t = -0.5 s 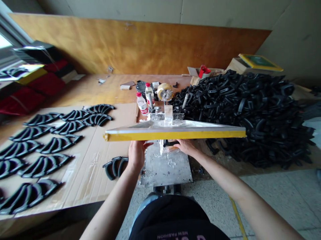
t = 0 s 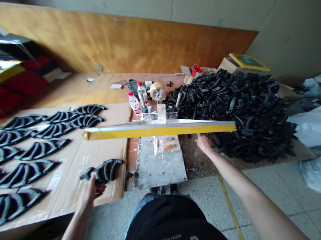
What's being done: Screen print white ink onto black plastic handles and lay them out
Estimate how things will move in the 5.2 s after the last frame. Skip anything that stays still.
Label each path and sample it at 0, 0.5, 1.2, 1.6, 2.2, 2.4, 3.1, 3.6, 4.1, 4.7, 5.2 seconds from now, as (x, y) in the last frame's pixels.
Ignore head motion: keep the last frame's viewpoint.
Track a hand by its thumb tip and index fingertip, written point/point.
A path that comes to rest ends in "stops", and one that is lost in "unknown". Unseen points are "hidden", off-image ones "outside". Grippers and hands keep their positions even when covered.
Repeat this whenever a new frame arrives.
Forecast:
screen printing frame with green mesh: (160, 127) (160, 127) (162, 125) (164, 159) (163, 157) (163, 156) (164, 154) (162, 125) (162, 125) (162, 125) (164, 148)
small wooden squeegee: (161, 111) (161, 111) (161, 111) (161, 111) (159, 143) (163, 148) (161, 116) stops
black plastic handle: hidden (177, 140) (161, 145) hidden hidden hidden hidden (161, 144) (131, 161) (81, 191) (81, 191)
black plastic handle: hidden hidden hidden hidden hidden hidden hidden hidden (189, 133) (162, 144) hidden
right hand: (195, 141)/(195, 137) (179, 140)/(175, 136) (159, 152)/(156, 143) (183, 123)/(182, 118) (163, 141)/(162, 142) (165, 148)/(165, 149) (175, 114)/(173, 106) (163, 151)/(163, 148) (190, 132)/(189, 131) (166, 146)/(162, 144) (180, 132)/(176, 130)

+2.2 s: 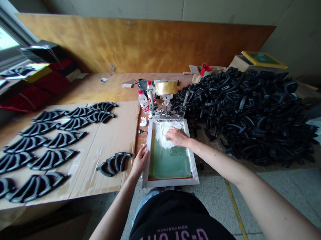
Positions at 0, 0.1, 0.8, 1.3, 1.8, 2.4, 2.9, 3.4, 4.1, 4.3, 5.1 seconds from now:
screen printing frame with green mesh: (170, 152) (169, 152) (172, 147) (171, 119) (171, 119) (171, 119) (171, 142) (170, 152) (170, 153) (171, 149) (184, 117)
small wooden squeegee: (168, 135) (171, 140) (171, 110) (171, 110) (171, 110) (171, 110) (171, 110) (168, 127) (168, 123) (168, 109) (168, 109)
black plastic handle: hidden hidden hidden (168, 140) (140, 154) (97, 175) stops
black plastic handle: hidden hidden hidden hidden (196, 131) (169, 140) hidden hidden hidden hidden (136, 164)
left hand: (149, 151)/(147, 145) (149, 151)/(147, 145) (137, 136)/(144, 136) (161, 145)/(164, 146) unknown
right hand: (170, 137)/(169, 138) (172, 144)/(172, 144) (182, 111)/(181, 103) (170, 147)/(170, 144) (196, 131)/(195, 129) (173, 142)/(169, 140) (187, 130)/(182, 127) (169, 131)/(168, 130) (168, 129)/(164, 121) (181, 111)/(180, 103) (146, 169)/(144, 168)

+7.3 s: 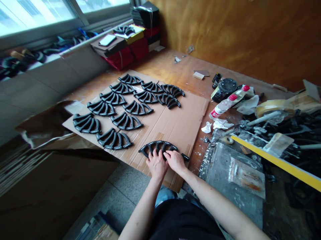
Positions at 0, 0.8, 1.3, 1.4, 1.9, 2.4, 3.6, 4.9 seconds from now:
screen printing frame with green mesh: (276, 160) (276, 160) (276, 160) (276, 160) (276, 160) (276, 160) (234, 190) (240, 198)
small wooden squeegee: (278, 145) (278, 145) (278, 145) (278, 145) (278, 145) (278, 145) (278, 145) (283, 161)
bunch of nested black handles: (159, 149) (160, 110) (162, 113) stops
left hand: (165, 158)/(161, 151) (164, 118)/(161, 114) unknown
right hand: (165, 154)/(166, 153) (162, 119)/(164, 117) (213, 151)/(211, 149) (237, 158)/(234, 155) (301, 203)/(299, 196) (266, 192)/(263, 184) (276, 168)/(282, 156) (279, 163)/(285, 151)

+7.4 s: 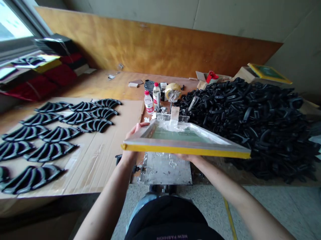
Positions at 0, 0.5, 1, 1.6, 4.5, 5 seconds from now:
screen printing frame with green mesh: (178, 137) (174, 155) (171, 156) (171, 157) (173, 126) (173, 126)
small wooden squeegee: (175, 114) (175, 114) (173, 135) (172, 134) (175, 112) (175, 112)
left hand: (139, 125)/(148, 126) (144, 141)/(149, 142) (150, 152)/(149, 148) (151, 152)/(148, 147) unknown
right hand: (170, 152)/(168, 147) (199, 128)/(200, 121) (174, 138)/(172, 138) (172, 139)/(170, 135) (217, 132)/(217, 126) (208, 148)/(207, 140)

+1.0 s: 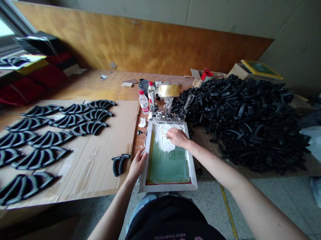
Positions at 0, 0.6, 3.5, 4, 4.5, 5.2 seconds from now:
screen printing frame with green mesh: (169, 155) (169, 156) (168, 126) (168, 126) (168, 126) (174, 123)
small wooden squeegee: (169, 135) (168, 133) (170, 111) stops
black plastic handle: hidden hidden hidden (205, 142) (191, 137) (167, 143)
right hand: (171, 137)/(169, 138) (168, 138)/(167, 134) (213, 129)/(213, 123) (204, 146)/(203, 137) (186, 140)/(186, 140) (165, 150)/(164, 139)

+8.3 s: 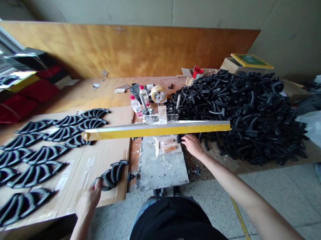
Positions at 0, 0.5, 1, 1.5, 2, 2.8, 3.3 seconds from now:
screen printing frame with green mesh: (160, 129) (161, 127) (164, 158) (164, 158) (164, 159) (159, 128) (159, 128)
small wooden squeegee: (162, 113) (162, 113) (162, 113) (161, 136) (164, 147) (162, 112) (162, 112)
black plastic handle: (127, 166) (96, 184) stops
black plastic handle: (181, 139) (161, 147) hidden hidden hidden (165, 143) (90, 199)
right hand: (182, 142)/(181, 139) (159, 153)/(157, 145) (191, 126)/(190, 123) (164, 139)/(163, 139) (166, 149)/(164, 150) (168, 149)/(168, 146) (195, 138)/(195, 137)

